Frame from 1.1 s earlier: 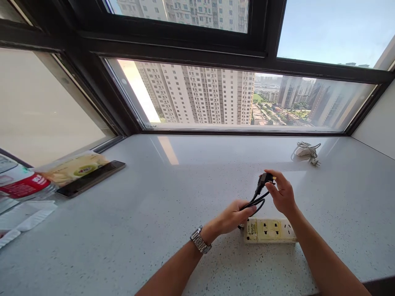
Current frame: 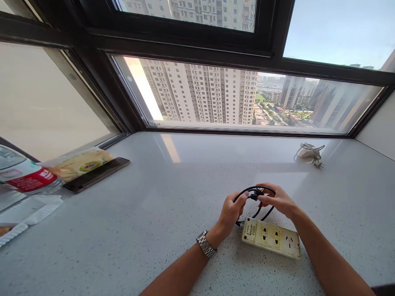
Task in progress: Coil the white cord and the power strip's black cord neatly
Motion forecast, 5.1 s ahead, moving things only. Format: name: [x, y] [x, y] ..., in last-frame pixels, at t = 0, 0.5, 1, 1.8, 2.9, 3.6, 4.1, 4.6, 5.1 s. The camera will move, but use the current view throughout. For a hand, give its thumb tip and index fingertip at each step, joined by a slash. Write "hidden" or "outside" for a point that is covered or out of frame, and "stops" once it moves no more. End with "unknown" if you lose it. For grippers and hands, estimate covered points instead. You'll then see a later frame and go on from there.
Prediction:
cream power strip with black cord: [270, 238] [254, 262] [255, 262] [261, 264] [260, 267] [255, 253] [246, 235] [246, 235] [245, 239]
left hand: [249, 192]/[242, 205] [239, 184]/[235, 195] [239, 184]/[238, 192] [244, 187]/[242, 187] [251, 197]/[246, 180] [222, 175]/[217, 174] [225, 177]/[217, 168] [240, 192]/[240, 181] [249, 208]/[247, 189]
right hand: [258, 197]/[254, 189] [264, 186]/[259, 192] [255, 193]/[258, 180] [258, 203]/[258, 199] [261, 189]/[255, 195] [265, 184]/[263, 185] [269, 180]/[267, 182] [269, 183]/[267, 187] [266, 187]/[266, 191]

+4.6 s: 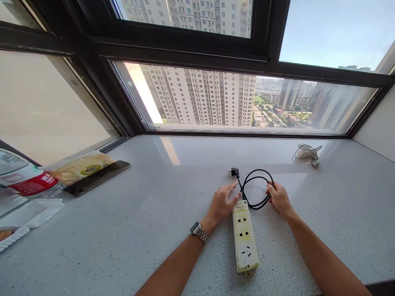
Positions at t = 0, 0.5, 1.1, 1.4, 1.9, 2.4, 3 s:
cream power strip with black cord: [245, 236] [245, 241] [245, 240] [243, 230] stops
left hand: [239, 193]/[239, 182] [248, 209]/[246, 191] [244, 200]/[240, 191] [237, 192]/[233, 185] [255, 219]/[254, 214] [268, 290]/[268, 260] [261, 229]/[256, 231]
right hand: [267, 184]/[266, 188] [265, 188]/[264, 192] [265, 184]/[271, 200] [251, 197]/[255, 204] [259, 189]/[265, 205] [258, 189]/[262, 204] [253, 194]/[257, 208]

